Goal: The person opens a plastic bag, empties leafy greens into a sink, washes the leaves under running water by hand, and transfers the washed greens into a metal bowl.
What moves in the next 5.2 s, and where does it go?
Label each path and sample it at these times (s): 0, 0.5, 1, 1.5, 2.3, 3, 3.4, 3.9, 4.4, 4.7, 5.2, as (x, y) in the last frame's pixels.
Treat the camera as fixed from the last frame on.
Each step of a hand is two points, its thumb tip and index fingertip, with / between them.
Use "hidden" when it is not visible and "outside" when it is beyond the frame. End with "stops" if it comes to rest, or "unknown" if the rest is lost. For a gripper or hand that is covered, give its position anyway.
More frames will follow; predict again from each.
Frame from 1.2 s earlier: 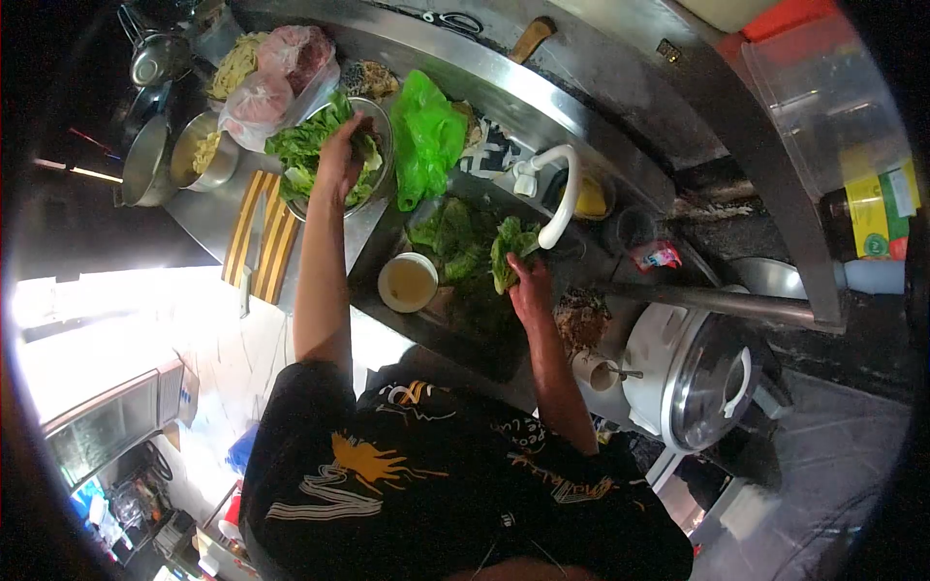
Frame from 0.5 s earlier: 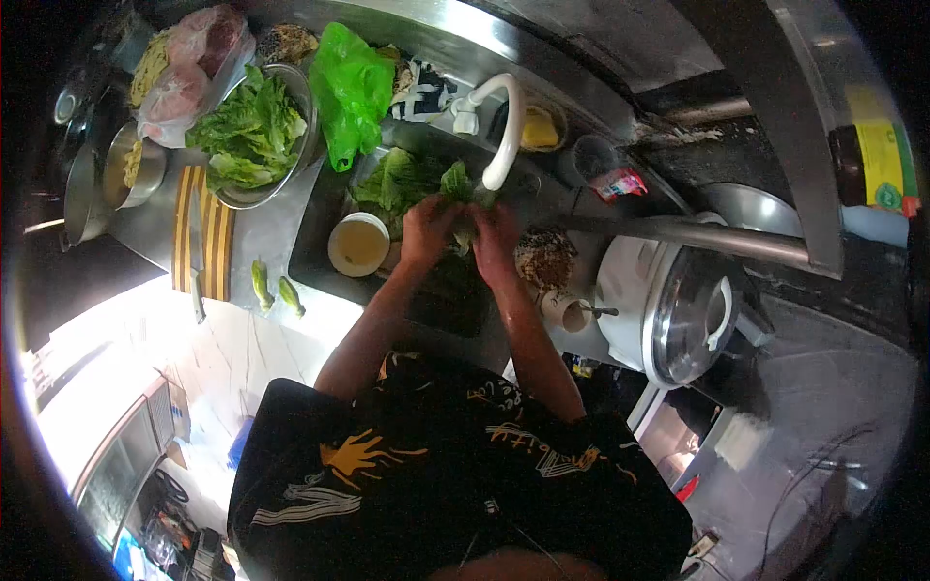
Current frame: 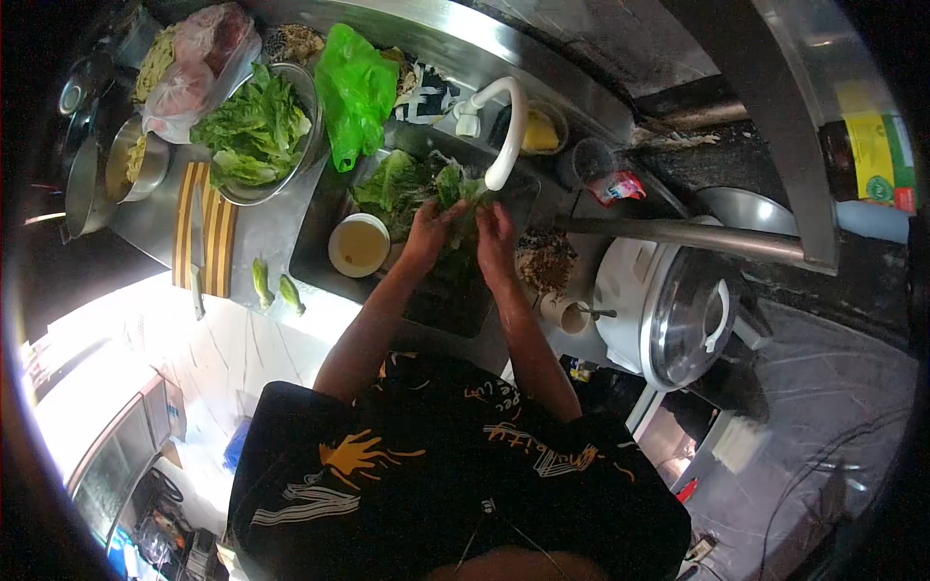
bunch of green lettuce leaves: (455, 190) (441, 186) (363, 181) (386, 193) (447, 199) (371, 213) (463, 194) (475, 206) (425, 205) (482, 211) (466, 196)
left hand: (461, 206)/(459, 201) (453, 206)/(449, 194) (359, 187)/(371, 185) (395, 216)/(399, 207) (428, 193)/(428, 193) (370, 216)/(373, 210) (457, 198)/(461, 203) (482, 205)/(476, 206) (434, 206)/(433, 197) (477, 199)/(481, 199) (475, 212)/(475, 207)
right hand: (480, 209)/(481, 201) (474, 203)/(482, 194) (463, 205)/(454, 205) (346, 128)/(353, 118) (492, 209)/(486, 207) (314, 147)/(320, 134) (463, 223)/(458, 217) (481, 216)/(476, 212) (504, 233)/(499, 231) (495, 236)/(494, 229) (478, 229)/(472, 223)

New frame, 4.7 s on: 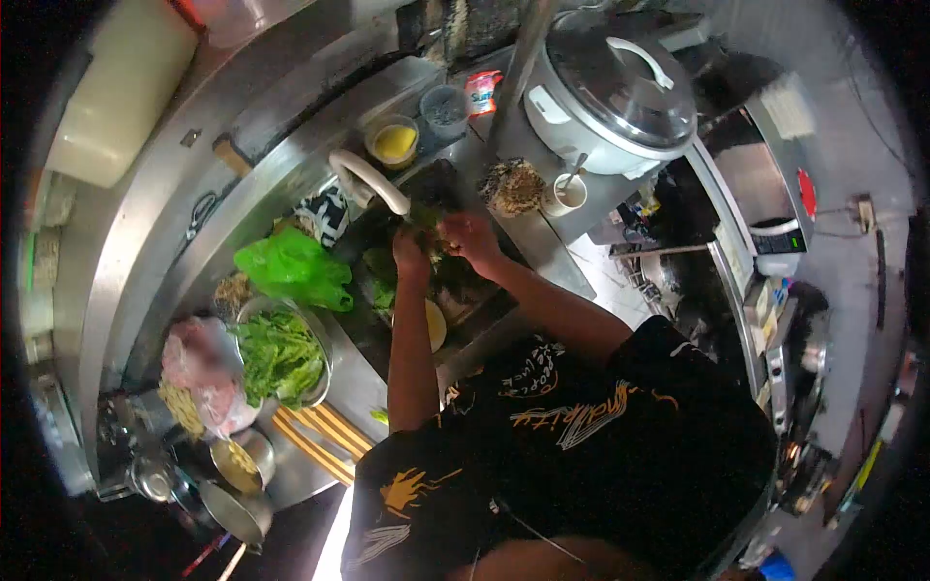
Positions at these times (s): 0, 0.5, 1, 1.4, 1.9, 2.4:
bunch of green lettuce leaves: (423, 225) (405, 232) (405, 237) (408, 253) (362, 285) (254, 337)
single green lettuce leaf: hidden hidden hidden hidden (422, 235) (417, 253)
left hand: (413, 223)/(416, 219) (419, 232)/(417, 229) (415, 235)/(419, 236) (420, 242)/(418, 241) (371, 277)/(371, 280) (263, 312)/(246, 333)
right hand: (446, 227)/(442, 223) (436, 236)/(430, 237) (443, 240)/(436, 241) (443, 237)/(440, 246) (429, 223)/(421, 225) (435, 250)/(427, 249)

